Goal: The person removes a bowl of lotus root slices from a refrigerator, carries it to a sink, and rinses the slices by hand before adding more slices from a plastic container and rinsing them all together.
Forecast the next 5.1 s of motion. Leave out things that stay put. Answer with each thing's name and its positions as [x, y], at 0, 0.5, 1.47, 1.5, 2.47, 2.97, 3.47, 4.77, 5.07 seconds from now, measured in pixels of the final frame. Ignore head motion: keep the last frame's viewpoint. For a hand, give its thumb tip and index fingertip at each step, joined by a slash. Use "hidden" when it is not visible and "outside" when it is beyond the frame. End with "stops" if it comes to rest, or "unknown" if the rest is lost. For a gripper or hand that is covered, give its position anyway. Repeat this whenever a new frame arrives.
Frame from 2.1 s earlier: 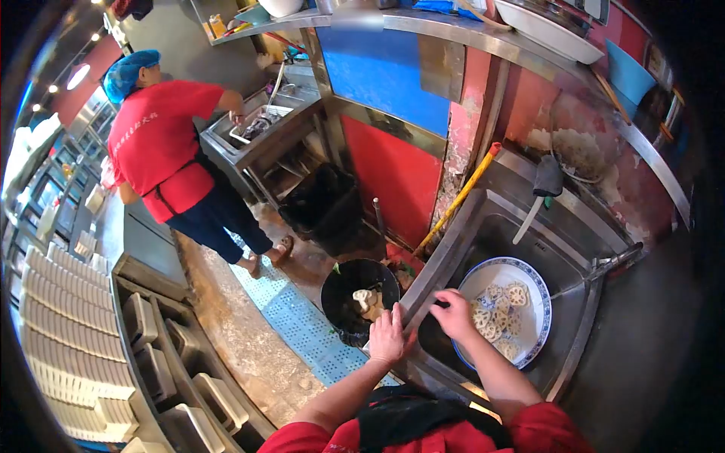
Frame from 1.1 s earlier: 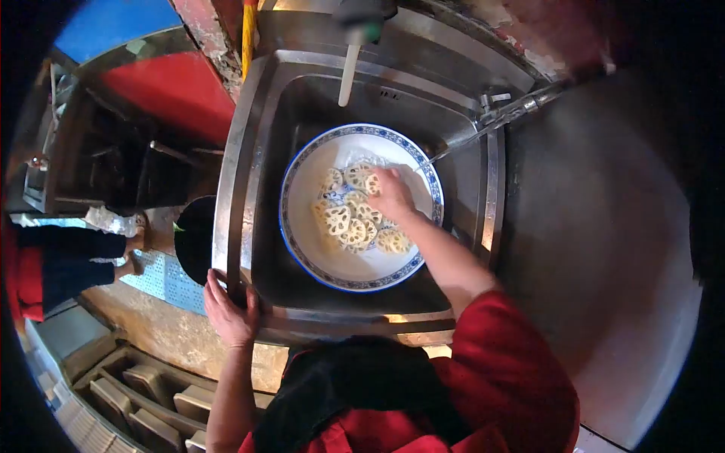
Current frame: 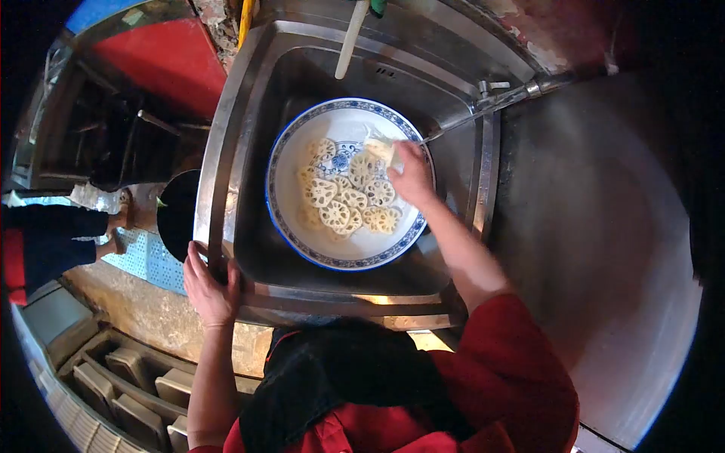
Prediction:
thick lotus root slice: hidden hidden hidden hidden [343, 181] [342, 185] [135, 243] hidden hidden
right hand: [390, 170]/[394, 147] [344, 227]/[337, 190] [377, 197]/[376, 182] [372, 195]/[371, 181] [360, 178]/[352, 173] [350, 156]/[328, 174] [152, 257]/[146, 226] [384, 169]/[383, 162] [386, 163]/[391, 157]

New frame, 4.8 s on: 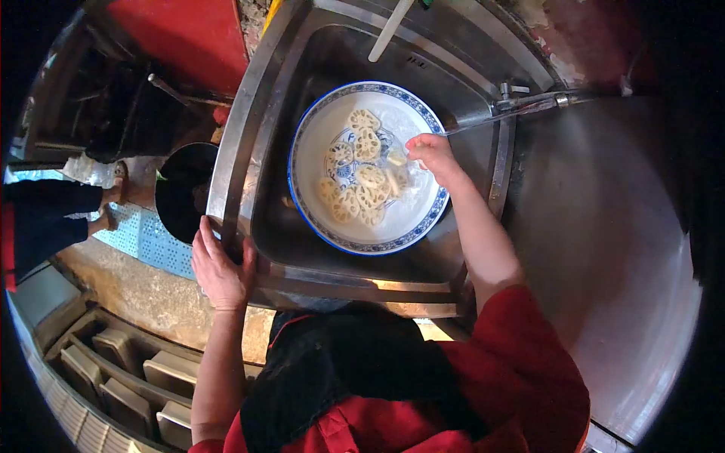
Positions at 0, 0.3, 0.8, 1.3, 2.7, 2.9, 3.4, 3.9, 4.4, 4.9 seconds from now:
lotus root slice: hidden hidden hidden hidden hidden hidden [393, 146] [390, 142] [179, 205] hidden
small lotus root slice: [398, 159] [385, 159] [385, 159] [369, 150] hidden hidden hidden hidden hidden hidden
right hand: [408, 155]/[407, 149] [408, 150]/[413, 144] [382, 172]/[392, 143] [366, 157]/[369, 149] [303, 180]/[305, 161] [355, 163]/[355, 138] [397, 152]/[396, 141] [387, 148]/[385, 136] [187, 220]/[184, 188] [323, 228]/[322, 216]

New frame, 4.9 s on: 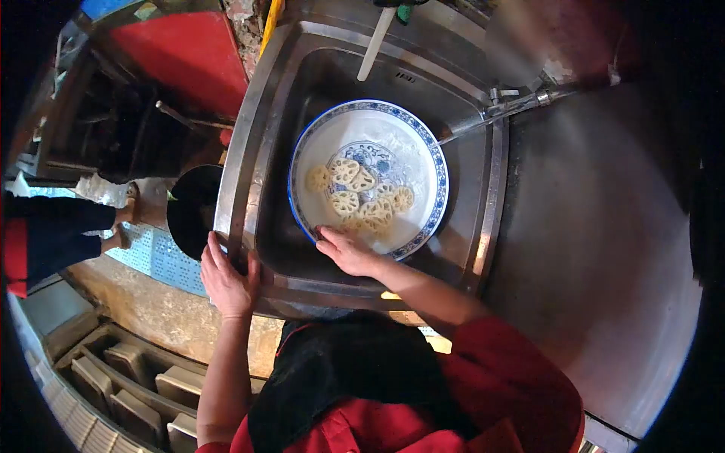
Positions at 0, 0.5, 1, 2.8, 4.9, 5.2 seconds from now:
steel cleaver: hidden hidden hidden outside [541, 449] [524, 449]
right hand: [323, 242]/[322, 230] [410, 166]/[411, 157] [373, 228]/[386, 201] unknown

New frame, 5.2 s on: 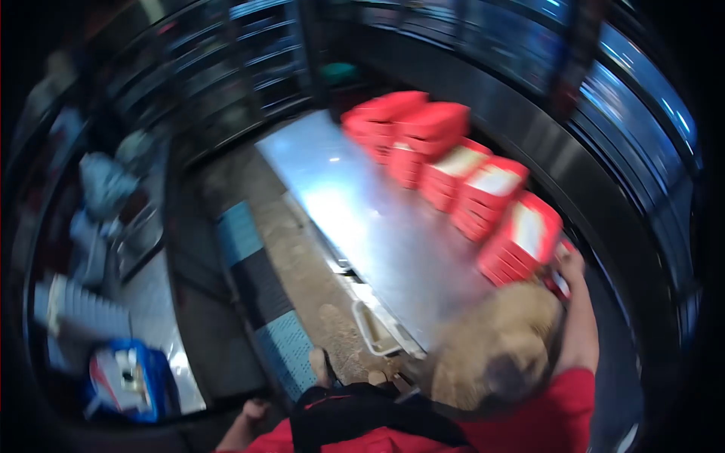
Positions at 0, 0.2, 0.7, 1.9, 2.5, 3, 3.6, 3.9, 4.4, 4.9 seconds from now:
glass refrigerator door: [212, 78] [212, 78] [212, 78] [212, 78] [212, 78] [208, 60] [278, 52] [297, 58] [261, 73] [261, 73]
left hand: [270, 408]/[269, 407] [258, 386]/[259, 390] [232, 271]/[232, 274] [210, 177]/[214, 181] [198, 145]/[200, 149] [194, 138]/[194, 143] [198, 149]/[197, 153] [203, 119]/[203, 123] [193, 120]/[192, 122] [185, 117]/[185, 119]
right hand: [554, 254]/[561, 264] [573, 260]/[570, 259] [470, 84]/[475, 79] [252, 132]/[256, 135] [175, 77]/[178, 75] [171, 81]/[173, 77] [270, 46]/[270, 47] [301, 55]/[304, 56] [218, 100]/[218, 102] [210, 98]/[211, 101]

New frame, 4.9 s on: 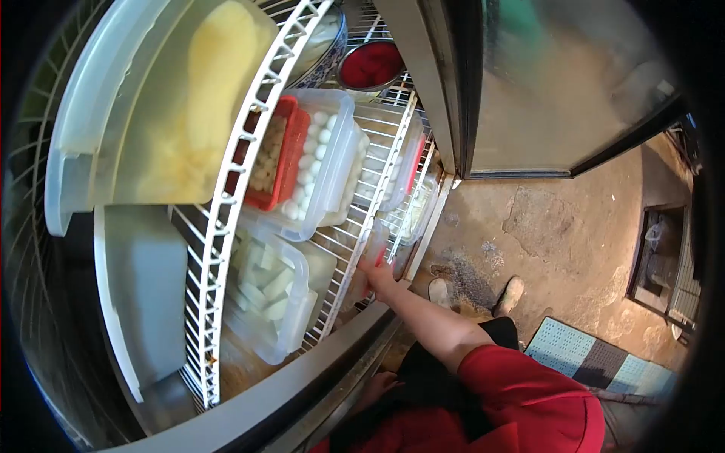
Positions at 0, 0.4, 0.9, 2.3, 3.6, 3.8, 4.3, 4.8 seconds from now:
clear plastic container of lotus root slices: [357, 256] [361, 254] [378, 268] [530, 293] hidden hidden hidden hidden
left hand: [399, 382]/[396, 378] [405, 373]/[404, 366] [407, 337]/[406, 330] [482, 235]/[470, 239] unknown
right hand: [359, 259]/[362, 258] [365, 263]/[370, 259] [401, 271]/[404, 269] [569, 323]/[567, 314] unknown

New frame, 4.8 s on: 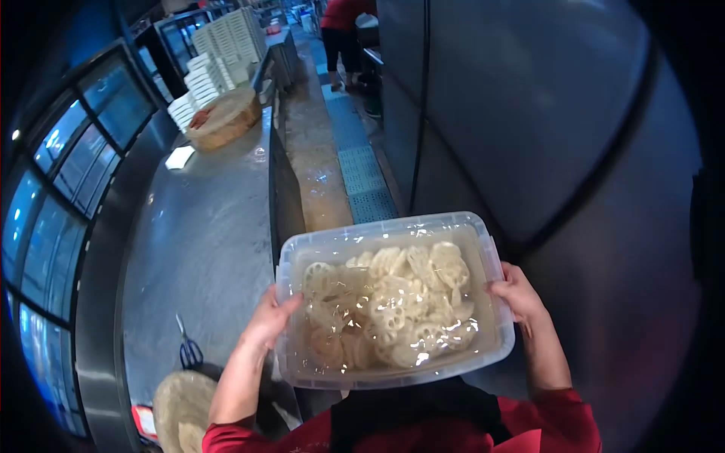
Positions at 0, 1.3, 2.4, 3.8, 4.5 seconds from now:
clear plastic container of lotus root slices: [393, 301] [339, 53] [404, 35] [412, 35] [402, 34]
left hand: [304, 293]/[302, 285] [311, 52]/[312, 52] [388, 26]/[390, 28] [399, 22]/[402, 24] [395, 16]/[397, 19]
right hand: [489, 281]/[482, 269] [365, 51]/[369, 55] [419, 36]/[421, 39] [431, 46]/[431, 49] [412, 49]/[413, 51]

